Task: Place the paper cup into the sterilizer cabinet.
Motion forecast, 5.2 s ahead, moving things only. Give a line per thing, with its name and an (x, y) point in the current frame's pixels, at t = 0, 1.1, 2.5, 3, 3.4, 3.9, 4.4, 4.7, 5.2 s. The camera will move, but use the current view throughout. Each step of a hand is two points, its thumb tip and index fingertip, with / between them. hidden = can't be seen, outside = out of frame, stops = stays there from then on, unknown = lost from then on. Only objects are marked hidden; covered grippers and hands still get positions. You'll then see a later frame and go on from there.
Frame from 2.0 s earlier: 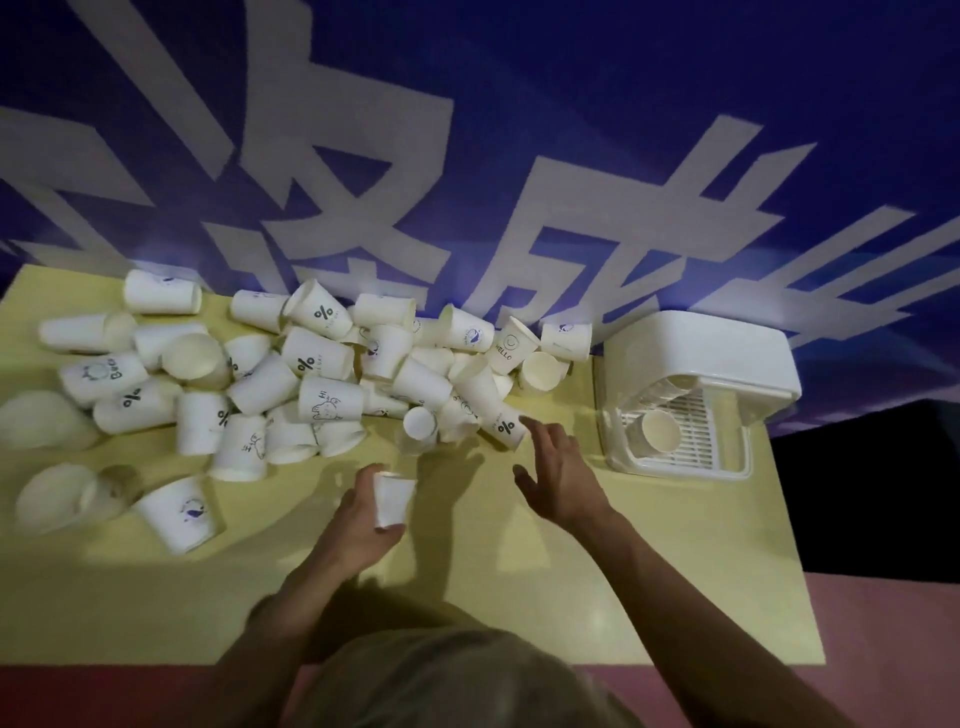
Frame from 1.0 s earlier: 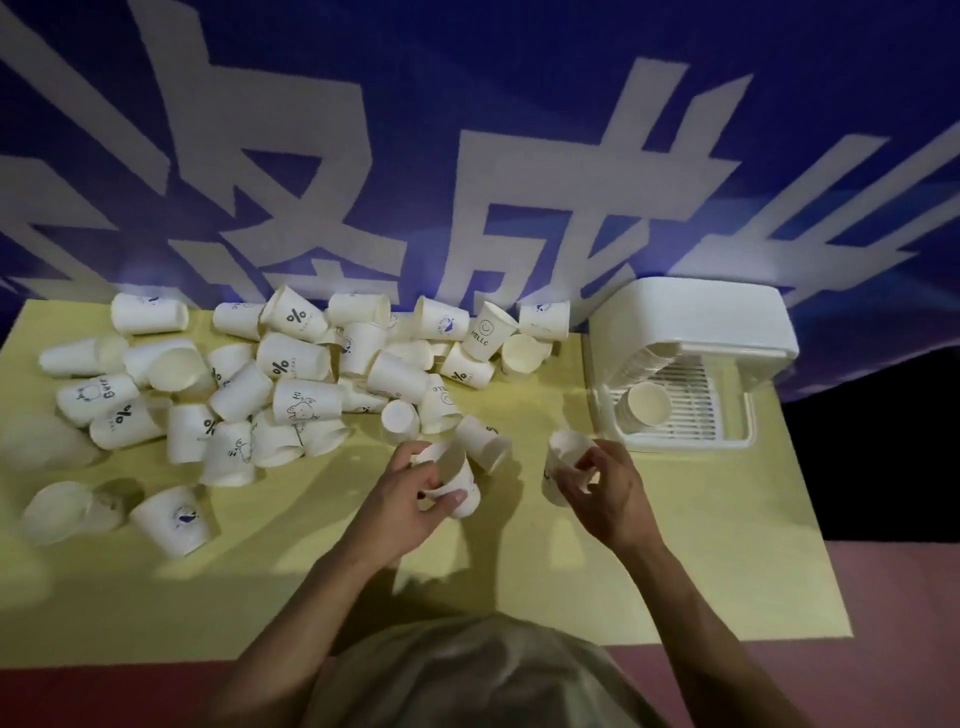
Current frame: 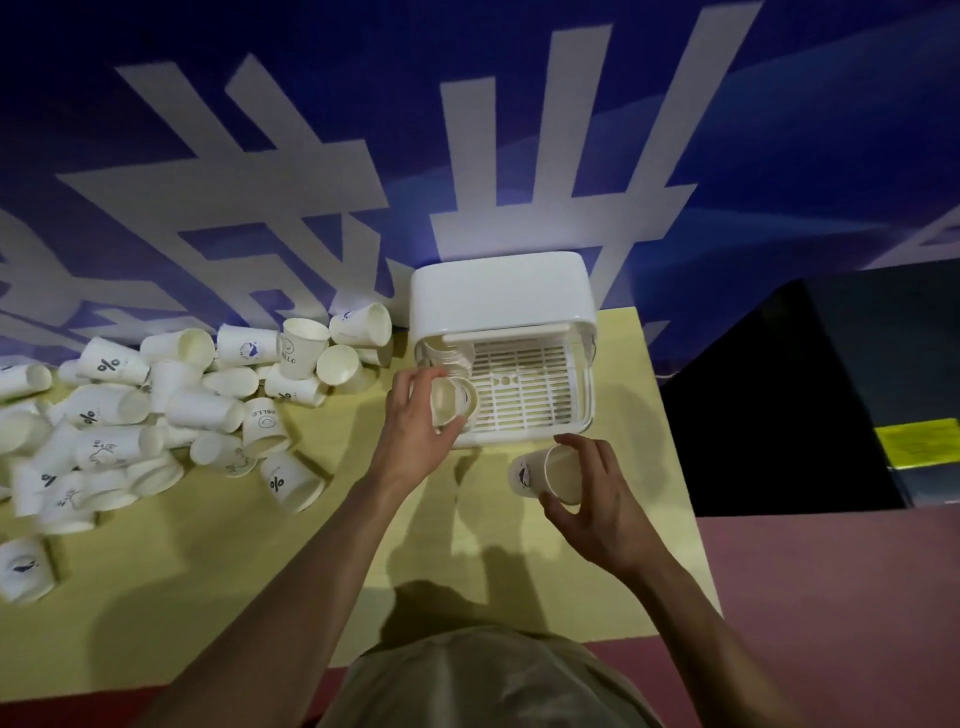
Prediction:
white paper cup with blue logo: (546, 474) (459, 412) (466, 399) (466, 399) (466, 399) hidden hidden hidden (455, 406)
paper cup with percent sign: (291, 480) (297, 464) (315, 466) (370, 420) (426, 400) (452, 402) stops
white paper cup with blue logo: (339, 368) (339, 368) (348, 371) (411, 395) (495, 436) (544, 442) (486, 380) (442, 387) (449, 396)
left hand: (463, 421)/(448, 375) (313, 492)/(293, 466) (295, 476)/(301, 449) (334, 421)/(350, 403) (447, 402)/(422, 388) (470, 419)/(438, 376) (456, 426)/(435, 369) (416, 451)/(399, 402) (446, 442)/(422, 387)
right hand: (545, 498)/(561, 440) (448, 438)/(447, 384) (356, 419)/(349, 401) (426, 440)/(437, 411) (498, 452)/(507, 456) (543, 462)/(548, 458) (480, 408)/(498, 405) (448, 412)/(460, 400) (448, 433)/(460, 382)

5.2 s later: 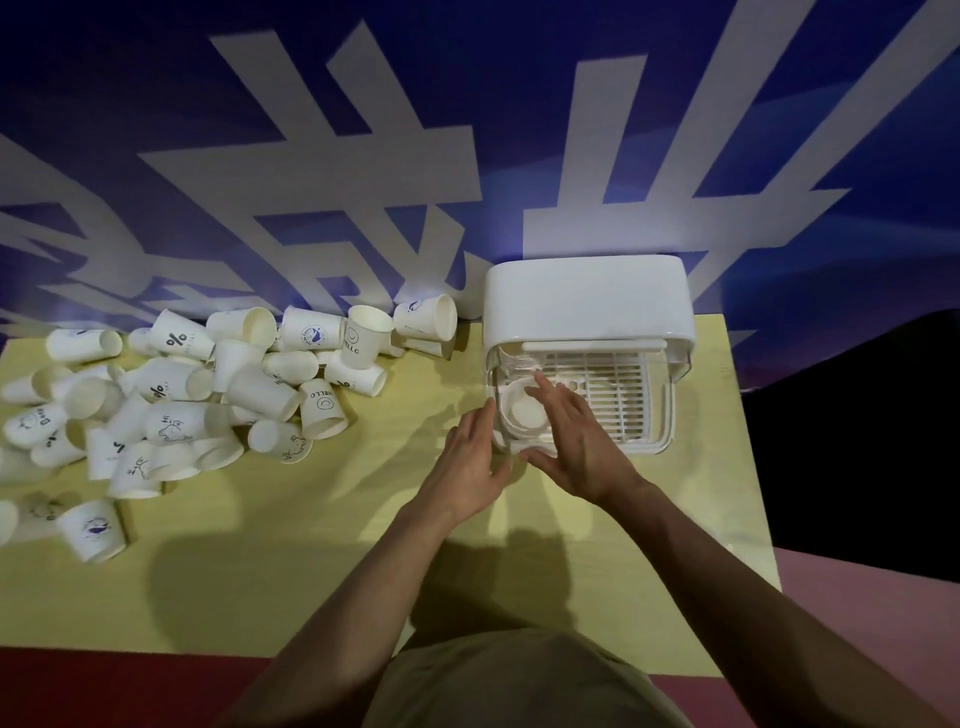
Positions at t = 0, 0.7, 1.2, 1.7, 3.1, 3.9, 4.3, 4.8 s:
white paper cup: (523, 422) (586, 389) (572, 373) stops
white paper cup with blue logo: (523, 417) (594, 381) hidden hidden hidden hidden hidden hidden
white paper cup with blue logo: (523, 414) (590, 379) hidden hidden hidden hidden hidden hidden
paper cup with percent sign: (523, 411) (595, 374) hidden hidden hidden hidden hidden hidden
white paper cup with blue logo: (523, 408) (590, 371) (574, 364) stops
white paper cup with blue logo: (91, 530) (91, 530) (91, 530) (91, 530) (91, 545) (160, 503) (265, 509) (476, 450)
paper cup with deer drawing: (186, 420) (186, 420) (186, 420) (186, 420) (183, 422) (238, 434) (369, 503) (540, 489)
left hand: (517, 457)/(493, 394) (592, 428)/(572, 356) (571, 400)/(565, 358) (446, 501)/(438, 446) (102, 552)/(86, 526) (165, 519)/(154, 478) (268, 531)/(260, 475) (489, 481)/(469, 409)
right hand: (520, 448)/(535, 392) (603, 400)/(612, 355) (590, 379)/(595, 352) (553, 472)/(555, 425) (186, 446)/(154, 397) (225, 468)/(203, 410) (330, 542)/(354, 478) (514, 534)/(564, 447)

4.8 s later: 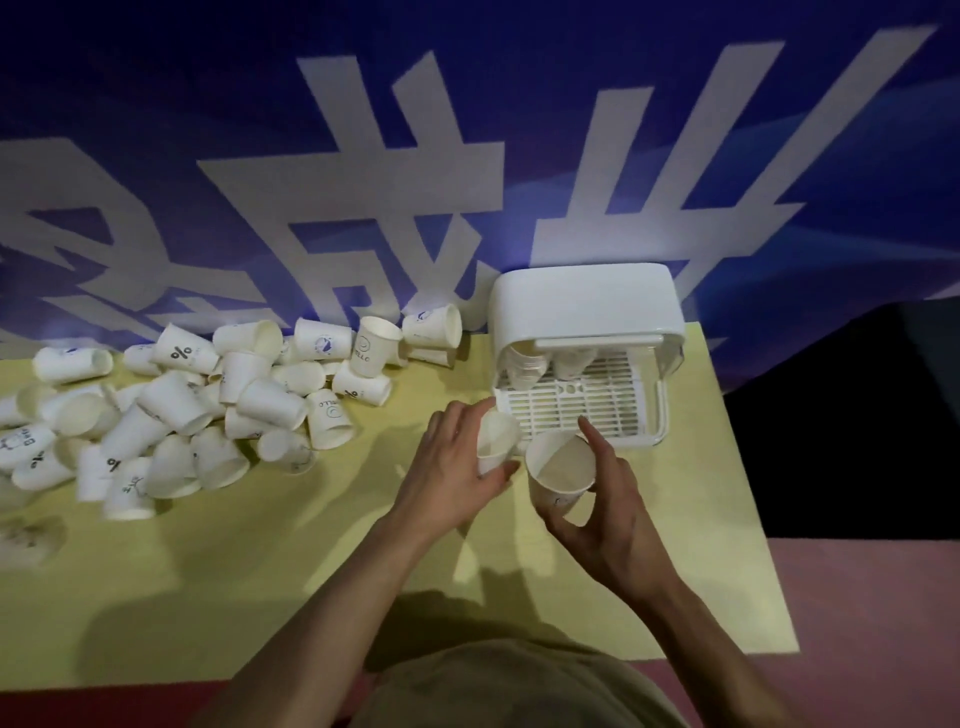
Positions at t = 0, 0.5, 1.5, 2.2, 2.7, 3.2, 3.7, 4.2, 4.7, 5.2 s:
white paper cup with blue logo: (497, 438) (550, 404) (533, 414) (539, 418) (539, 418) hidden hidden hidden hidden hidden
paper cup with deer drawing: (559, 470) (641, 425) (564, 402) (549, 416) stops
paper cup with line drawing: (22, 545) (22, 545) (22, 545) (22, 545) (22, 545) (2, 549) (40, 542) (61, 580) (73, 561) (221, 485)
paper cup with smiley face: outside outside outside outside outside outside outside outside outside (336, 453)
left hand: (513, 464)/(490, 398) (558, 430)/(566, 380) (536, 439)/(534, 386) (474, 510)/(467, 454) (236, 521)/(229, 476) outside (4, 537)/outside outside (13, 550)/outside (173, 502)/(146, 446)
right hand: (541, 510)/(583, 425) (628, 451)/(656, 387) (576, 422)/(572, 364) (541, 446)/(546, 387) (364, 508)/(366, 482) (150, 569)/(159, 553) (111, 530)/(133, 515) outside outside (324, 472)/(325, 432)

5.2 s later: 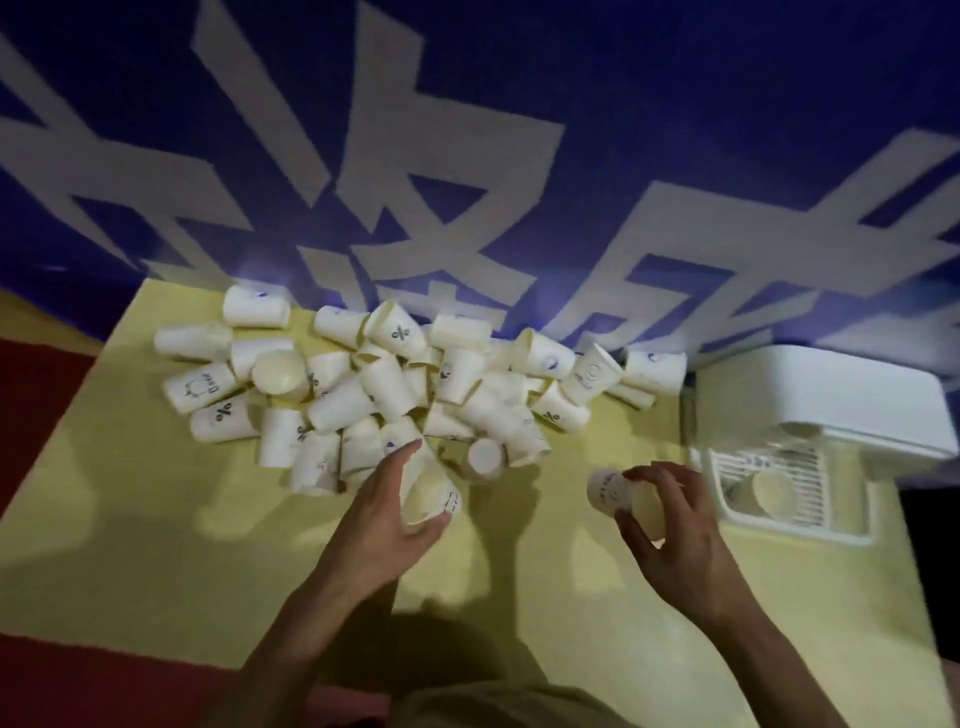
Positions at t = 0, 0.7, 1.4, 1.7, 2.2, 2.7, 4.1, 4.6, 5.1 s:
paper cup with line drawing: (427, 486) (767, 497) (719, 487) (715, 486) hidden hidden hidden hidden hidden
paper cup with smiley face: (626, 500) (922, 567) (911, 569) (899, 536) (778, 494) (763, 485) stops
paper cup with smiley face: (523, 437) (523, 437) (523, 437) (523, 437) (523, 437) (525, 432) (542, 494) (645, 507) (842, 483)
paper cup with smiley face: (591, 374) (591, 374) (591, 374) (591, 374) (591, 374) (591, 374) (594, 395) (746, 516) (871, 570)
left hand: (448, 513)/(417, 442) (860, 541)/(852, 483) (799, 523)/(790, 465) (803, 524)/(775, 455) (720, 557)/(708, 511) (584, 491)/(561, 454) (570, 516)/(531, 461) (666, 541)/(650, 465) (849, 513)/(860, 447)
right hand: (621, 521)/(631, 479) (942, 595)/outside (938, 587)/(951, 544) (924, 554)/(940, 510) (783, 521)/(787, 473) (807, 540)/(820, 498) (611, 402)/(622, 387) (759, 533)/(773, 508) (883, 592)/(915, 546)

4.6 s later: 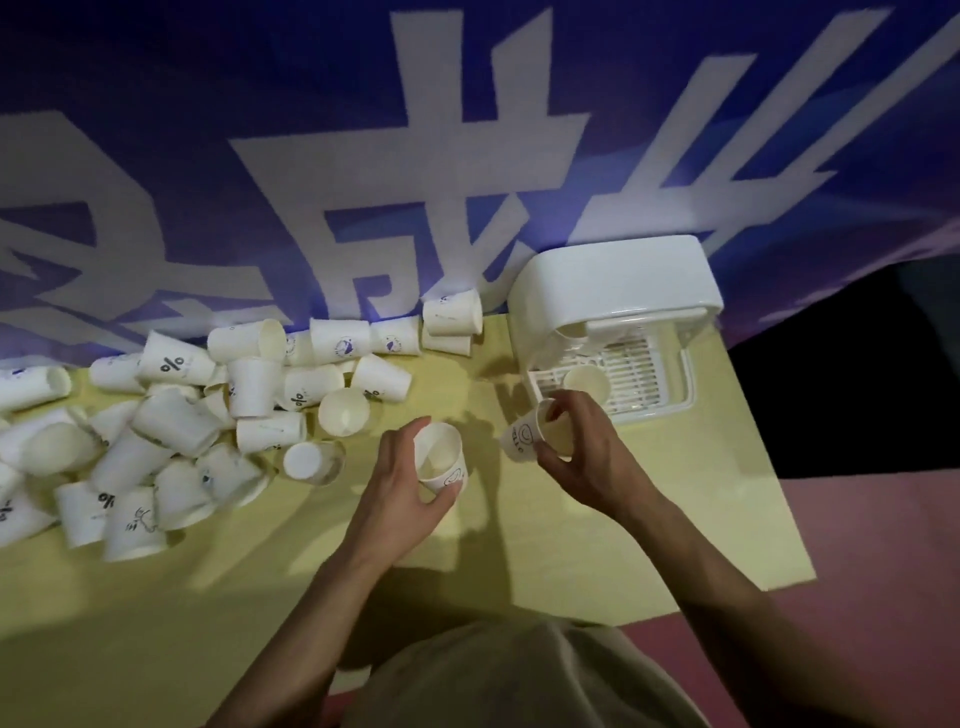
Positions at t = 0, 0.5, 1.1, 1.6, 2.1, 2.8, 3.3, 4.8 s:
paper cup with smiley face: (439, 456) (600, 373) (588, 392) (591, 392) hidden hidden hidden hidden
paper cup with smiley face: (537, 431) (648, 441) (680, 448) (641, 384) (576, 388) stops
paper cup with deer drawing: (312, 461) (312, 461) (312, 461) (312, 461) (312, 461) (308, 461) (310, 515) (466, 444)
white paper cup: (343, 413) (343, 413) (343, 413) (343, 413) (343, 413) (343, 413) (343, 413) (533, 447)
left hand: (458, 483)/(426, 417) (609, 399)/(596, 335) (608, 419)/(586, 366) (586, 425)/(567, 378) (441, 513)/(437, 480) (332, 485)/(303, 432) (320, 538)/(278, 525) (469, 449)/(440, 406)
right hand: (539, 445)/(551, 416) (653, 460)/(675, 407) (690, 459)/(709, 413) (645, 401)/(661, 348) (570, 416)/(573, 364) (530, 494)/(526, 455) (386, 476)/(377, 423) (533, 471)/(537, 410)

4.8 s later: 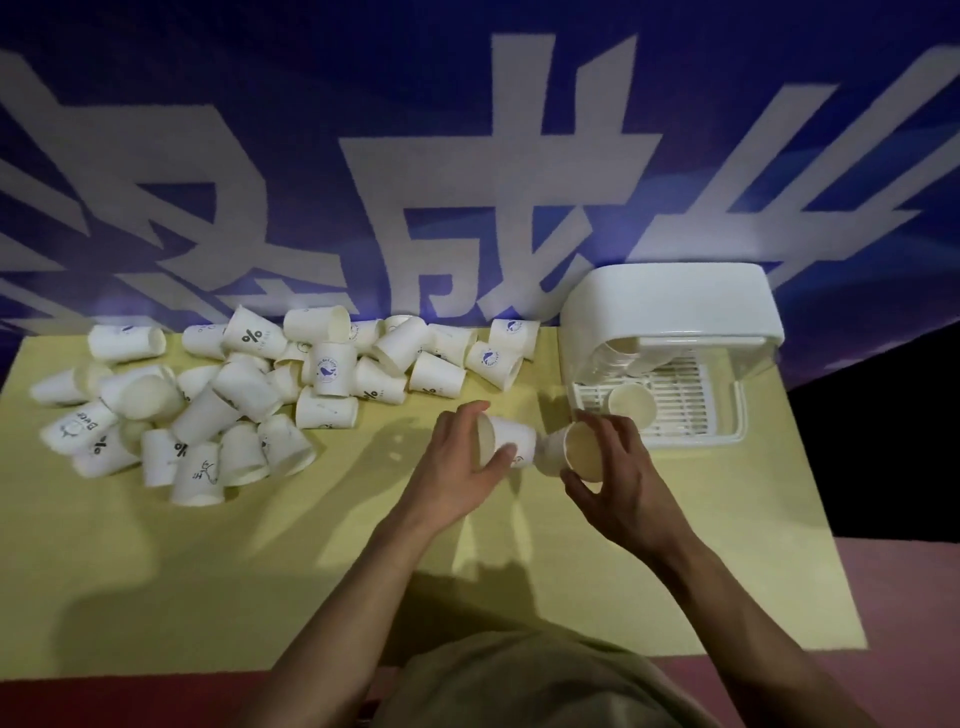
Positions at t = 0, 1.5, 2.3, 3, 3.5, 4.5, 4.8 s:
paper cup with deer drawing: (506, 441) (660, 399) hidden hidden hidden hidden hidden
white paper cup: (571, 452) (671, 404) (611, 409) stops
white paper cup with blue logo: (285, 446) (285, 446) (285, 446) (283, 443) (282, 454) (359, 484) (479, 458)
white paper cup with blue logo: (331, 368) (331, 368) (331, 368) (331, 368) (331, 368) (483, 445) (599, 463)
left hand: (509, 445)/(486, 401) (628, 453)/(608, 409) (471, 510)/(472, 484) (295, 492)/(288, 474) (276, 481)/(259, 448) (362, 497)/(349, 468) (496, 479)/(476, 431)
right hand: (568, 476)/(580, 417) (678, 420)/(688, 366) (595, 437)/(617, 397) (390, 482)/(405, 484) (326, 395)/(341, 354) (478, 445)/(494, 443) (599, 466)/(617, 468)

